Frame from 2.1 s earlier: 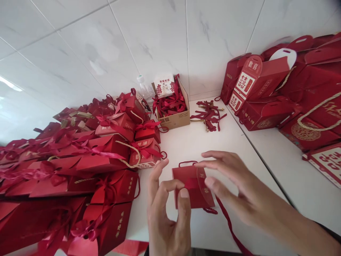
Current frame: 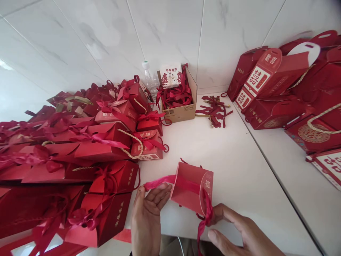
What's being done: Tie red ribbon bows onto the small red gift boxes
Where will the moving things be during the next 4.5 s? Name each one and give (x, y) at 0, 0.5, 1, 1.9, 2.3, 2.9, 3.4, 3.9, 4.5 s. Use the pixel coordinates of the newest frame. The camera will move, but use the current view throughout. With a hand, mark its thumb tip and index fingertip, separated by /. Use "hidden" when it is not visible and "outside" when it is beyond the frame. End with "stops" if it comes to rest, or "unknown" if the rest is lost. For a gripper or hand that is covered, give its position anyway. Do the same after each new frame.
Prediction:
small red gift box: (192, 188) (198, 188) (197, 188) (199, 187) (205, 187) (210, 190) (210, 195) (207, 191) (209, 190)
red satin ribbon: (186, 185) (203, 186) (203, 187) (205, 181) (216, 181) (211, 171) (192, 166) (204, 189) (205, 181)
left hand: (147, 184)/(152, 189) (150, 191)/(152, 191) (149, 191)/(146, 192) (175, 188)/(174, 178) (179, 178)/(184, 183) (191, 173)/(198, 187) (209, 177)/(210, 192) (204, 179)/(212, 183) (196, 174)/(199, 179)

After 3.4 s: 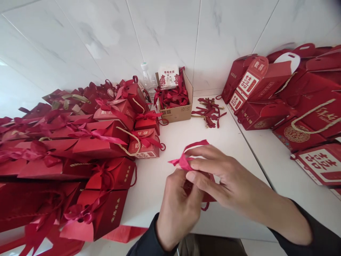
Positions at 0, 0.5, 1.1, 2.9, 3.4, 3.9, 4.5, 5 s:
red satin ribbon: (186, 161) (197, 182) (199, 174) (201, 178) (200, 177) stops
left hand: (202, 170)/(203, 184) (198, 173)/(205, 176) (191, 169)/(194, 173) (174, 183)/(177, 186) (162, 176)/(169, 171) (179, 176)/(184, 185) (173, 174)/(163, 168) (172, 165)/(175, 171)
right hand: (190, 169)/(183, 172) (209, 165)/(202, 170) (203, 161)/(201, 170) (231, 170)/(231, 176) (230, 174)/(226, 164) (226, 173)/(225, 176) (228, 177)/(226, 176) (224, 177)/(221, 173)

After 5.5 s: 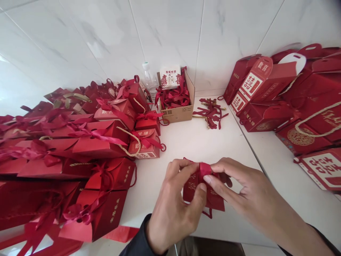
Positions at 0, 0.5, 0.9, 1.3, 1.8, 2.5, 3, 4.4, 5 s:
small red gift box: (205, 186) (206, 187) (206, 185) (210, 189) (209, 184) (213, 189) (212, 188) (210, 188) (210, 186)
red satin ribbon: (205, 171) (209, 173) (204, 174) (206, 175) (207, 173) (206, 176) (208, 168) (211, 175) (209, 173)
left hand: (202, 182)/(209, 170) (202, 173)/(203, 165) (196, 168)/(205, 177) (210, 180)/(216, 166) (200, 166)/(207, 173) (213, 181)/(220, 188) (210, 163)/(213, 188) (208, 168)/(220, 170) (209, 164)/(215, 171)
right hand: (208, 174)/(208, 180) (224, 173)/(219, 172) (227, 174)/(219, 164) (217, 172)/(212, 174) (232, 175)/(225, 174) (217, 174)/(206, 177) (217, 168)/(210, 166) (212, 175)/(214, 164) (216, 174)/(215, 182)

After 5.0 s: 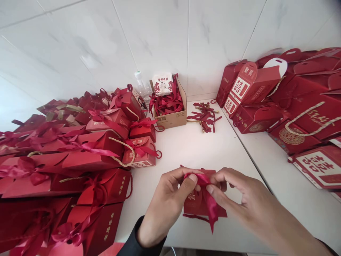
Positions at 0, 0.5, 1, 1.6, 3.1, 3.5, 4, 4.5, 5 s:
red satin ribbon: (204, 181) (202, 181) (196, 181) (198, 183) (200, 184) (202, 185) (201, 189) (204, 191) (202, 186)
left hand: (201, 173)/(209, 179) (201, 172)/(212, 179) (205, 182)/(206, 176) (191, 186)/(199, 176) (183, 188)/(189, 189) (192, 188)/(196, 184) (183, 194)/(189, 199) (193, 195)/(200, 191) (187, 190)/(191, 192)
right hand: (210, 182)/(211, 190) (211, 183)/(209, 184) (211, 184)/(205, 187) (206, 184)/(198, 180) (211, 181)/(213, 189) (209, 180)/(212, 188) (214, 177)/(217, 187) (215, 177)/(216, 180) (219, 175)/(218, 181)

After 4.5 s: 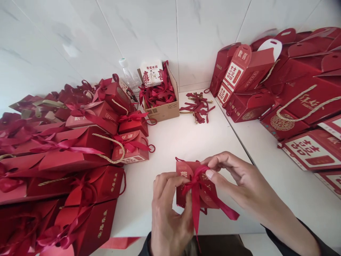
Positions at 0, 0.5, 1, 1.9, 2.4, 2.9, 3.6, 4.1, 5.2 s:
small red gift box: (197, 186) (201, 183) (201, 183) (197, 187) (196, 185) (195, 184) (195, 184) (197, 183) (200, 197)
red satin ribbon: (196, 183) (194, 179) (195, 178) (194, 181) (192, 179) (191, 179) (192, 180) (194, 182) (194, 189)
left hand: (185, 187)/(191, 184) (179, 183)/(183, 185) (178, 183)/(180, 181) (185, 182)/(188, 181) (181, 178)/(186, 179) (177, 181)/(180, 180) (177, 182)/(180, 183) (184, 181)/(183, 182) (185, 180)/(183, 185)
right hand: (207, 169)/(208, 172) (211, 166)/(210, 172) (208, 165)/(208, 169) (202, 174)/(196, 162) (206, 172)/(202, 172) (216, 174)/(211, 173) (208, 169)/(211, 172) (192, 200)/(188, 206) unknown

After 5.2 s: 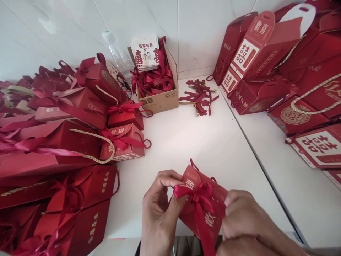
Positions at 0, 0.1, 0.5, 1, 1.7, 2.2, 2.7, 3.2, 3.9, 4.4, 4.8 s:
small red gift box: (203, 205) (200, 204) (200, 194) (203, 191) (207, 183) (207, 184) (205, 184) (205, 181) (204, 184) (203, 180) (203, 183)
red satin ribbon: (196, 196) (194, 193) (195, 189) (199, 186) (204, 180) (204, 183) (198, 184) (201, 179) (199, 179) (200, 181) (204, 181)
left hand: (186, 185)/(183, 189) (184, 185)/(183, 190) (183, 188)/(180, 192) (184, 186)/(183, 195) (195, 188)/(194, 183) (196, 188)/(195, 191) (182, 181)/(188, 190) (187, 179)/(189, 184) (171, 179)/(180, 185) (194, 191)/(181, 176) (195, 191)/(186, 170)

